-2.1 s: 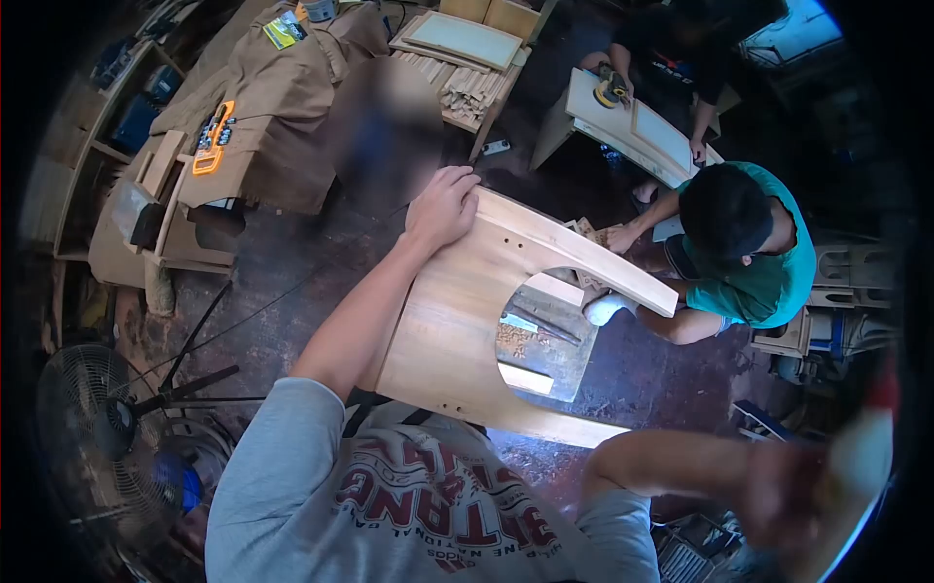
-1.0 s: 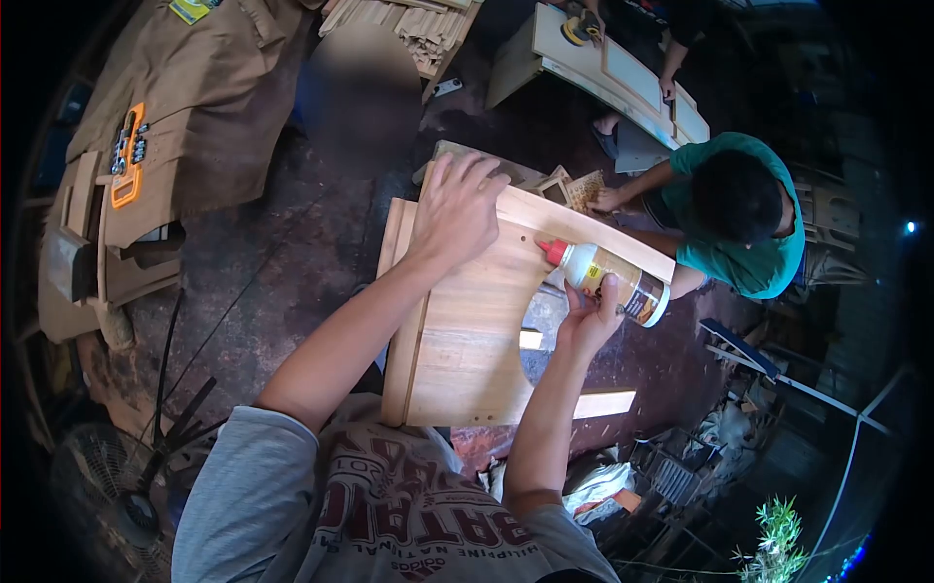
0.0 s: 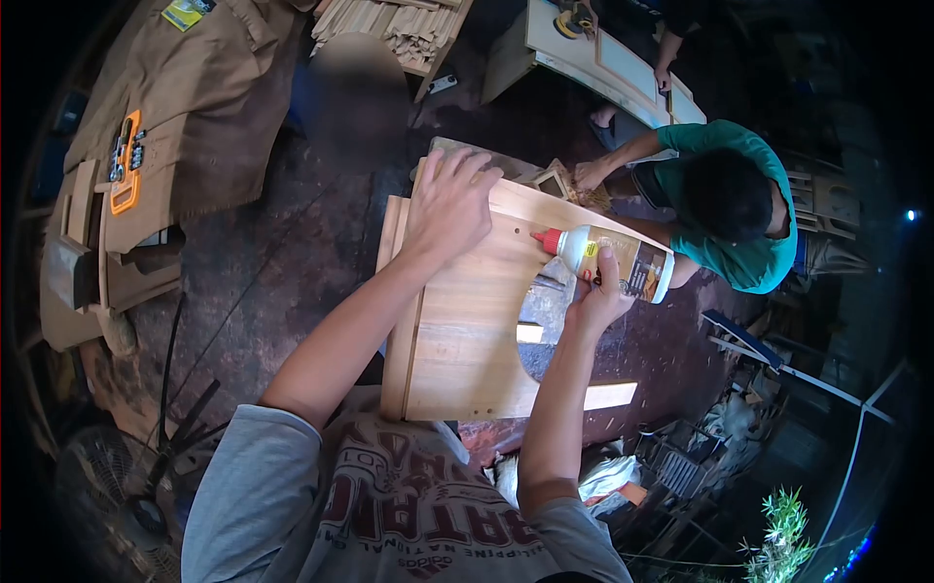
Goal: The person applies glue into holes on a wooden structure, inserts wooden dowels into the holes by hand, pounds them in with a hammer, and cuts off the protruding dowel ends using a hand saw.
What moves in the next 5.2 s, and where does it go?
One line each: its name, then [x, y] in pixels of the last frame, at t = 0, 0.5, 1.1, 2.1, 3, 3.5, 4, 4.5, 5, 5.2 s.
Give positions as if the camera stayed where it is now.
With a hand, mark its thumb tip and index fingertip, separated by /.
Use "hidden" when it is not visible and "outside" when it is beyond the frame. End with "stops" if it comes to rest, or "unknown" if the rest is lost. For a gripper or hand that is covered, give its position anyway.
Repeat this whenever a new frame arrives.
glue bottle with red nozzle: [610, 259] [615, 254] [612, 259] [603, 239] [600, 239] [615, 245] [560, 448] [560, 443] [564, 447] [563, 454]
right hand: [608, 245]/[623, 240] [604, 241]/[630, 237] [603, 245]/[623, 241] [597, 225]/[612, 220] [596, 229]/[615, 223] [607, 245]/[634, 240] [555, 449]/[574, 429] [551, 442]/[566, 425] [551, 439]/[574, 428] [548, 447]/[573, 434]

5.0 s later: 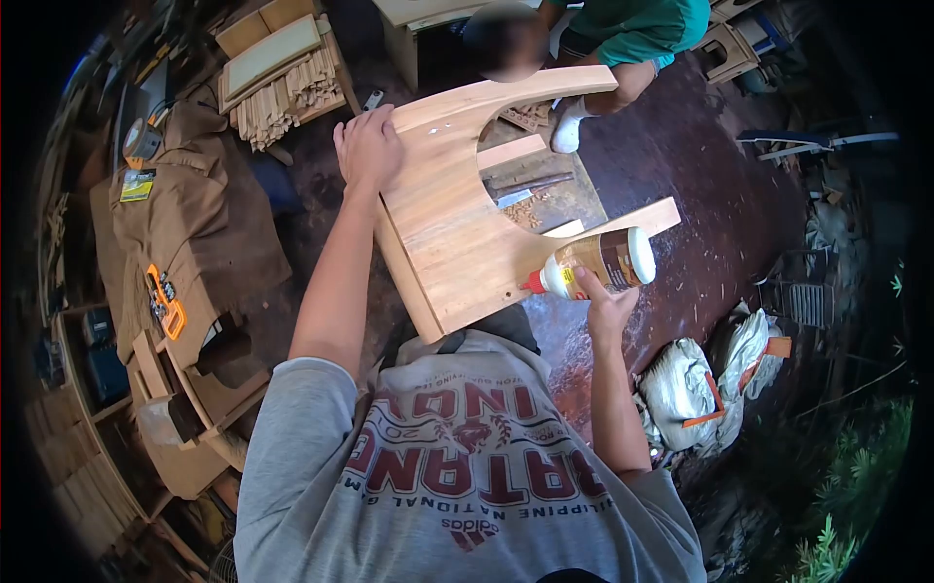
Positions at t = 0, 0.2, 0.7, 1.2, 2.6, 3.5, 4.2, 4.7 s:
glue bottle with red nozzle: [594, 265] [595, 270] [586, 278] [579, 266] [571, 144] [554, 199] stops
handful of small wooden dowels: [521, 214] [521, 214] [521, 214] [521, 214] [521, 214] [521, 214] [500, 216] [500, 213]
left hand: [388, 119]/[390, 104] [389, 120]/[390, 106] [387, 119]/[389, 105] [386, 119]/[388, 105] [401, 172]/[385, 153] [423, 194]/[382, 192] stops
right hand: [577, 267]/[598, 246] [578, 275]/[599, 251] [570, 284]/[592, 258] [561, 274]/[578, 250] [568, 160]/[565, 127] [521, 210]/[512, 200] [504, 215]/[496, 210] [505, 214]/[498, 213]

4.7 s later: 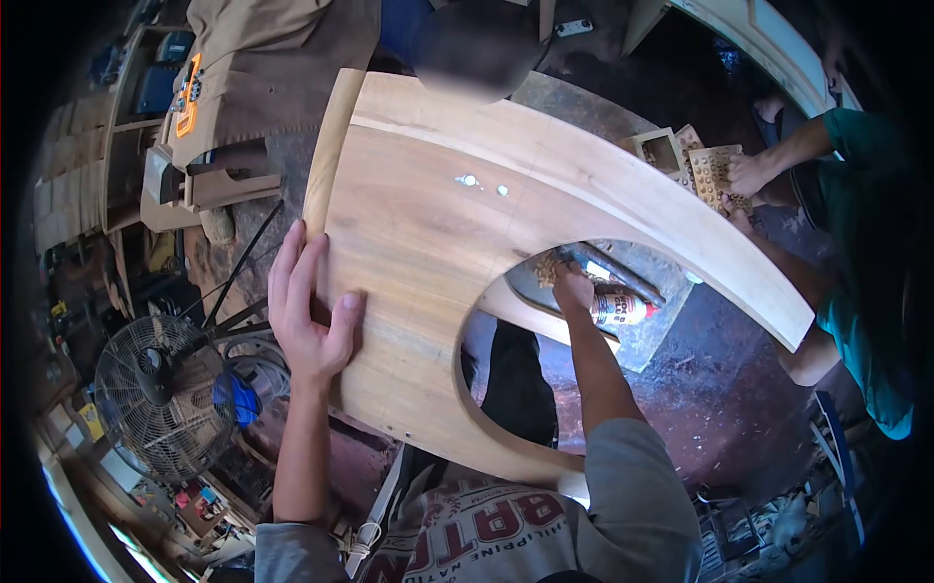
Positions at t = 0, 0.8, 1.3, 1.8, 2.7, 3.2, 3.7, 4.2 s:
handful of small wooden dowels: [555, 271] [585, 303] [529, 469] [432, 488] [323, 346] [319, 338] [313, 342] [317, 353]
small wooden dowel: hidden hidden hidden [500, 443] [510, 187] [502, 188] [492, 187] [486, 195]
left hand: [354, 285]/[317, 234] [406, 425]/[445, 354] [531, 396]/[578, 402] [458, 452]/[470, 457] [344, 302]/[379, 286] [337, 282]/[376, 272] [324, 281]/[371, 268] [327, 285]/[372, 270]
right hand: [560, 275]/[557, 265] [576, 303]/[577, 293] [546, 468]/[541, 462] [464, 488]/[476, 473] [475, 194]/[492, 182] [454, 200]/[459, 200] [450, 210]/[448, 197] [312, 328]/[303, 310]

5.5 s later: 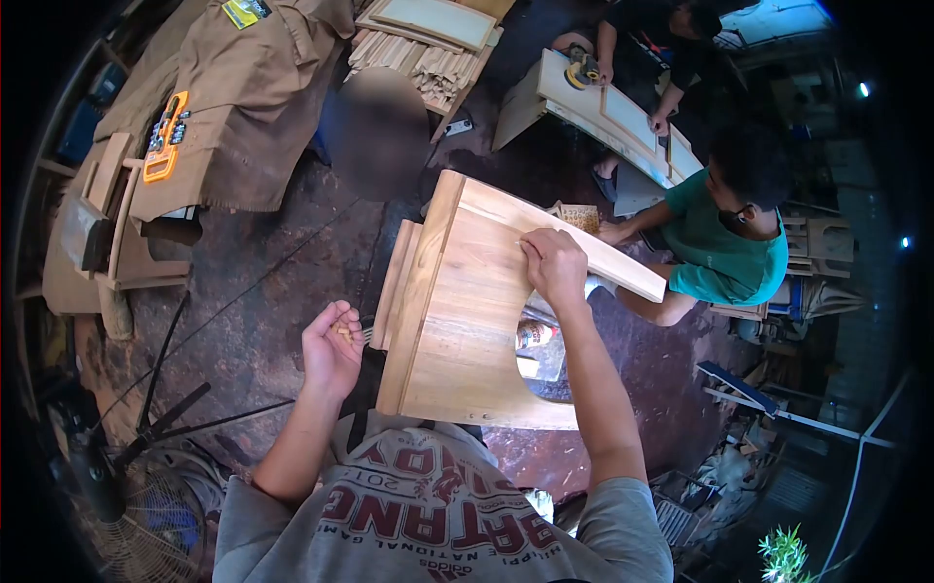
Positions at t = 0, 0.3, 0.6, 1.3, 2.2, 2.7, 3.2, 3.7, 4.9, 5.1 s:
handful of small wooden dowels: [344, 331] [364, 322] [437, 315] [491, 391] [458, 472] [399, 465] [417, 459] [424, 464] [434, 464] hidden
left hand: [334, 300]/[342, 302] [351, 290]/[362, 290] [426, 287]/[441, 277] [486, 365]/[510, 355] [463, 449]/[470, 452] [396, 446]/[408, 441] [409, 446]/[431, 433] [422, 454]/[444, 436] [426, 432]/[462, 439] [428, 434]/[468, 439]
right hand: [527, 241]/[528, 238] [524, 242]/[523, 243] [532, 258]/[534, 249] [506, 392]/[504, 385] [499, 445]/[500, 439] [488, 428]/[490, 427] [485, 435]/[486, 433] [435, 471]/[436, 464] [530, 439]/[535, 427] [451, 471]/[449, 462]

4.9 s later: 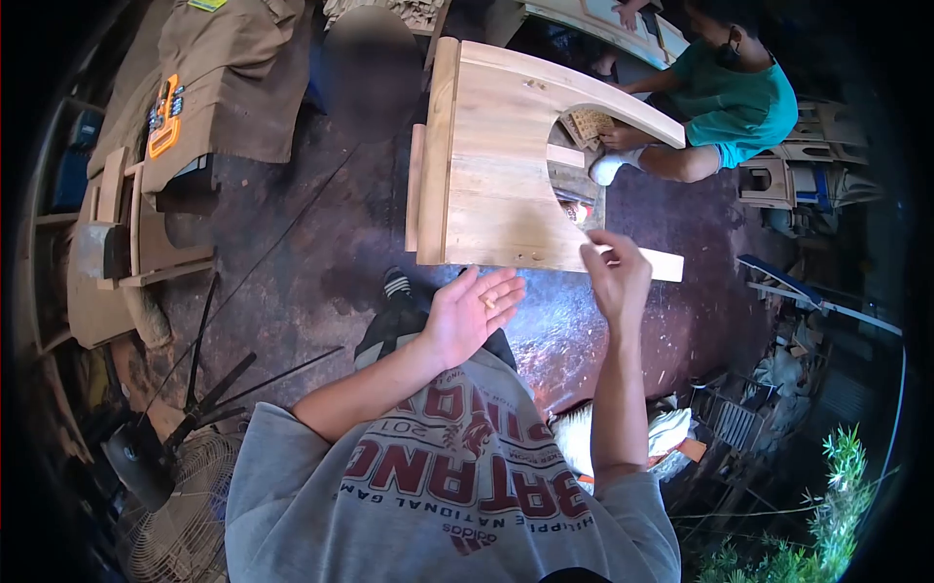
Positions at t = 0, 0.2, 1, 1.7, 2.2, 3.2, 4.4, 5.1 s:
hammer with dark wooden handle: hidden hidden hidden hidden [577, 191] [547, 178] [613, 147] [617, 87]
small wooden dowel: hidden hidden [516, 294] [522, 258] stops
left hand: [472, 260]/[514, 270] [475, 260]/[520, 268] [505, 291]/[510, 291] [482, 296]/[494, 301] [482, 275]/[483, 271] [448, 175]/[422, 164] [494, 129]/[446, 107] [491, 131]/[441, 114]
right hand: [586, 248]/[588, 236] [508, 302]/[503, 288] [522, 297]/[522, 285] [530, 258]/[532, 253] [527, 259]/[530, 256] [564, 186]/[560, 177] [635, 176]/[628, 185] [642, 127]/[629, 118]

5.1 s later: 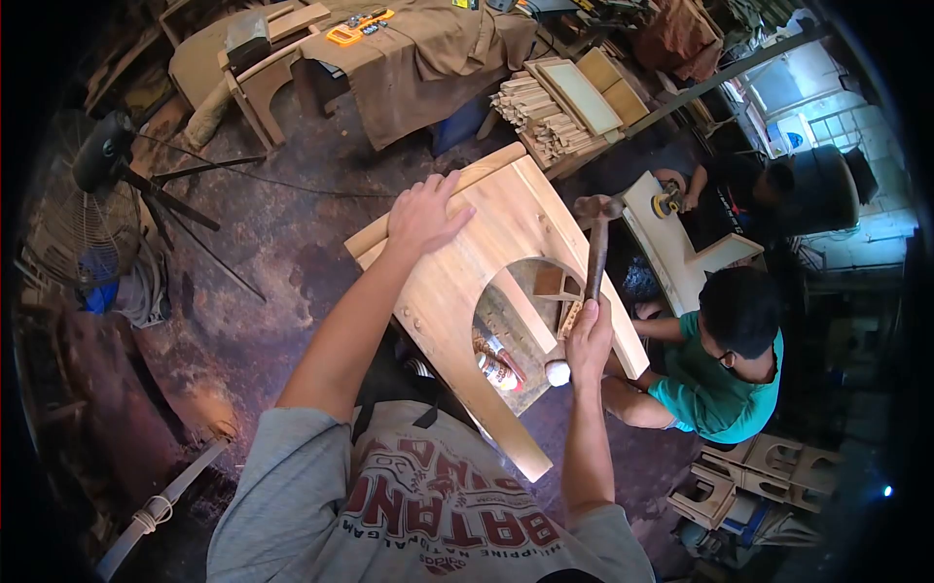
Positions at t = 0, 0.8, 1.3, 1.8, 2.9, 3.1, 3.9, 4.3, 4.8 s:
hammer with dark wooden handle: [597, 255] [587, 264] [574, 254] [577, 242] [557, 224] [557, 217] [562, 216] [571, 222] [581, 232]
right hand: [589, 298]/[588, 289] [576, 301]/[571, 304] [566, 294]/[562, 291] [569, 283]/[565, 284] [590, 245]/[598, 252] [586, 241]/[600, 248] [588, 247]/[601, 248] [595, 261]/[598, 259] [593, 268]/[591, 269]

